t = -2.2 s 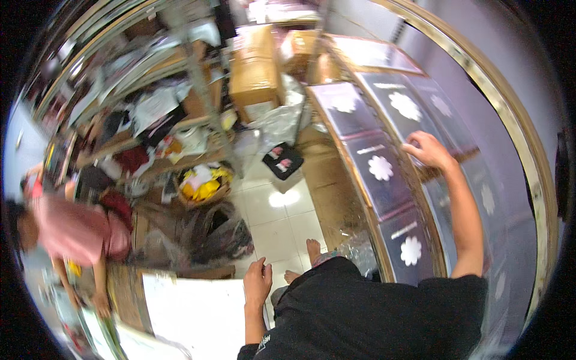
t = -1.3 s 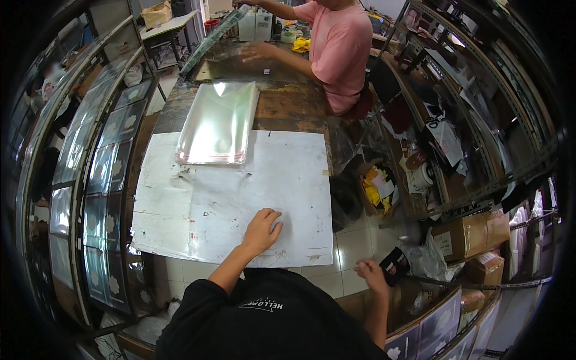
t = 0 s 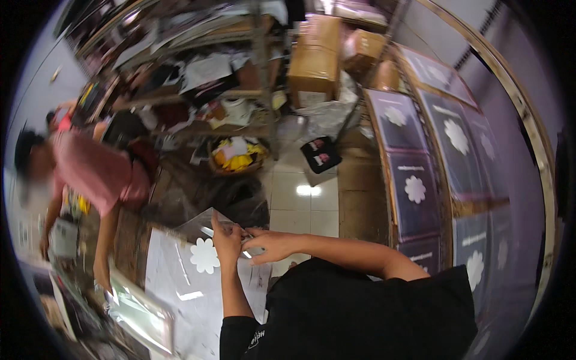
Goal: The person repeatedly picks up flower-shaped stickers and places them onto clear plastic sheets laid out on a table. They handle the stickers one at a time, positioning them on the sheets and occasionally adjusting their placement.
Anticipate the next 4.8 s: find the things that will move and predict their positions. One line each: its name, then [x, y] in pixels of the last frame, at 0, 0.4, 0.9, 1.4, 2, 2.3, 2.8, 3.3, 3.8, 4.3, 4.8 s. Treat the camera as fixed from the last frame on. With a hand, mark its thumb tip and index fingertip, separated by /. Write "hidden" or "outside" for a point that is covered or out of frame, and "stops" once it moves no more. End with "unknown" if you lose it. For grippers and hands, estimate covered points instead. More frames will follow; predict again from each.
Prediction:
clear plastic sheet with white flower: [205, 256] [254, 179] [364, 57] [441, 71] [443, 82] stops
left hand: [236, 227]/[214, 211] [277, 147]/[252, 137] [269, 101]/[255, 99] [287, 207]/[288, 211] [292, 198]/[292, 203] [294, 193]/[295, 199] [293, 196]/[292, 198] [298, 172]/[295, 172] [222, 227]/[214, 226] [223, 283]/[208, 292] [199, 291]/[177, 306]
right hand: [254, 263]/[242, 248] [298, 169]/[288, 164] [403, 45]/[392, 27] [473, 101]/[472, 98] [475, 109]/[474, 106] [478, 104]/[477, 100] [471, 102]/[468, 100] [457, 65]/[455, 62] [304, 141]/[300, 140] [309, 199]/[307, 197] [319, 205]/[318, 204]

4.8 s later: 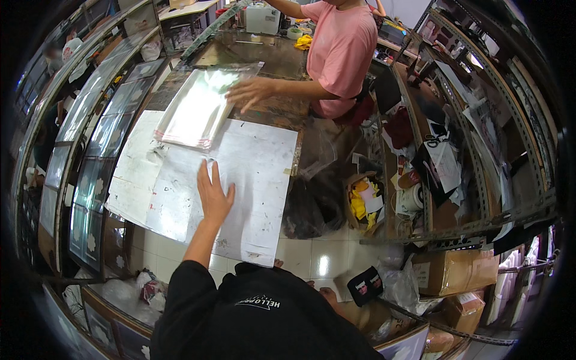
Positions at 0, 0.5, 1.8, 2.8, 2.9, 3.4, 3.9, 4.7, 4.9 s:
clear plastic sheet with white flower: [219, 83] [218, 125] [400, 301] outside outside outside outside hidden hidden
left hand: [232, 185]/[214, 162] [230, 162]/[229, 162] [328, 260]/[333, 245] [290, 276]/[287, 271] [286, 276]/[283, 271] [285, 276]/[283, 271] [284, 275]/[282, 270] [327, 264]/[331, 253] [261, 216]/[260, 202]
right hand: [319, 290]/[320, 288] [325, 289]/[325, 288] [407, 332]/[422, 324] outside outside outside outside [330, 284]/[326, 281] [300, 289]/[299, 288]

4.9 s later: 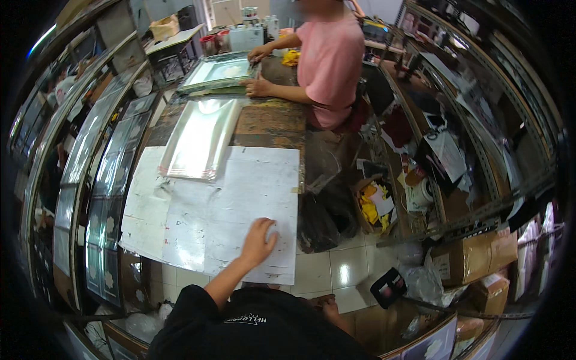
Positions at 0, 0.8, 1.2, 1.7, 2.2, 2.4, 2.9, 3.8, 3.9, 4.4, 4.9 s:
clear plastic sheet with white flower: hidden hidden [220, 72] [220, 72] [248, 187] [293, 216] [363, 278] [438, 348] stops
left hand: [275, 235]/[272, 221] [251, 218]/[248, 202] [255, 219]/[251, 203] [204, 174]/[200, 158] [279, 230]/[299, 219] [304, 261]/[326, 255] [320, 300]/[336, 291] [290, 243]/[284, 233] [290, 243]/[283, 233] stops
right hand: [323, 300]/[321, 299] [310, 306]/[311, 308] [330, 296]/[329, 295] [319, 298]/[321, 297] [313, 282]/[317, 270] [309, 273]/[317, 258] [362, 306]/[372, 298] outside outside outside outside

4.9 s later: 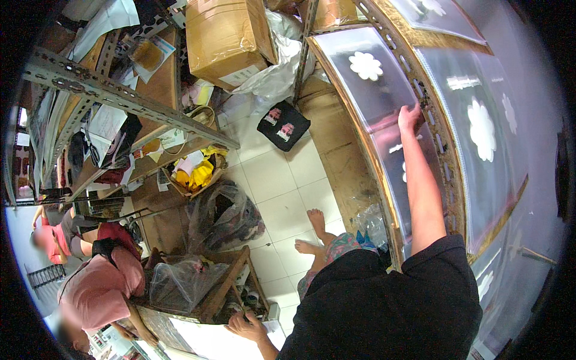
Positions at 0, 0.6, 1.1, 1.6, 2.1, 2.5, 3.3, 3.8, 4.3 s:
clear plastic sheet with white flower: hidden hidden hidden outside outside outside [242, 310] [309, 300] [360, 258]
left hand: [246, 311]/[243, 314] [247, 312]/[242, 312] [252, 307]/[246, 307] [259, 350]/[251, 351] [261, 358]/[252, 359] outside [282, 334]/[275, 327] [294, 336]/[277, 330] [267, 333]/[246, 332]
right hand: [405, 104]/[409, 101] [383, 109]/[382, 102] [324, 180]/[318, 175] [292, 262]/[287, 259] [284, 267]/[278, 264] [298, 268]/[293, 264] [282, 344]/[269, 333] [345, 276]/[342, 267] [435, 184]/[438, 159]

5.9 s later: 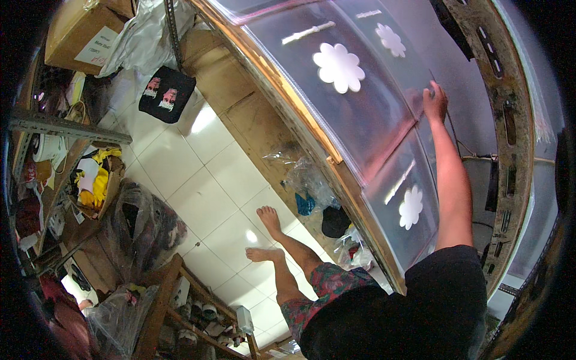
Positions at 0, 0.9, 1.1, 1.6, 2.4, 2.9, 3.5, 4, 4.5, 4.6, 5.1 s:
clear plastic sheet with white flower: hidden hidden hidden hidden outside outside [265, 346] [281, 60] [335, 68] stops
right hand: [427, 90]/[432, 80] [413, 93]/[414, 87] [406, 86]/[406, 77] [235, 232]/[223, 223] outside outside [311, 206]/[271, 170] [372, 93]/[374, 72] [380, 119]/[382, 109] [381, 119]/[387, 107] [383, 117]/[396, 102]

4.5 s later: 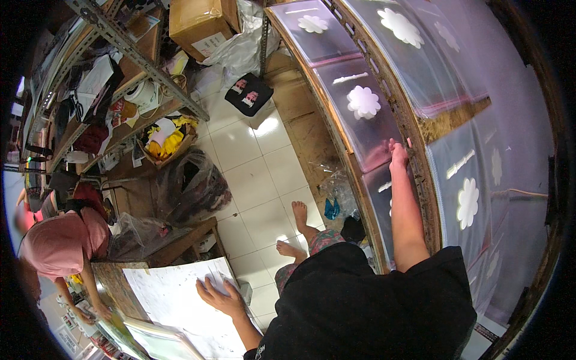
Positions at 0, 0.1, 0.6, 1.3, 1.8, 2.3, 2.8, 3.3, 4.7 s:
clear plastic sheet with white flower: hidden hidden hidden hidden hidden hidden [156, 346] [213, 325] [419, 182]
right hand: [393, 144]/[398, 138] [394, 144]/[402, 137] [396, 142]/[407, 134] [378, 142]/[378, 137] [311, 174]/[308, 166] [285, 197]/[284, 196] [303, 228]/[300, 223] [259, 308]/[245, 295] [448, 216]/[457, 204]

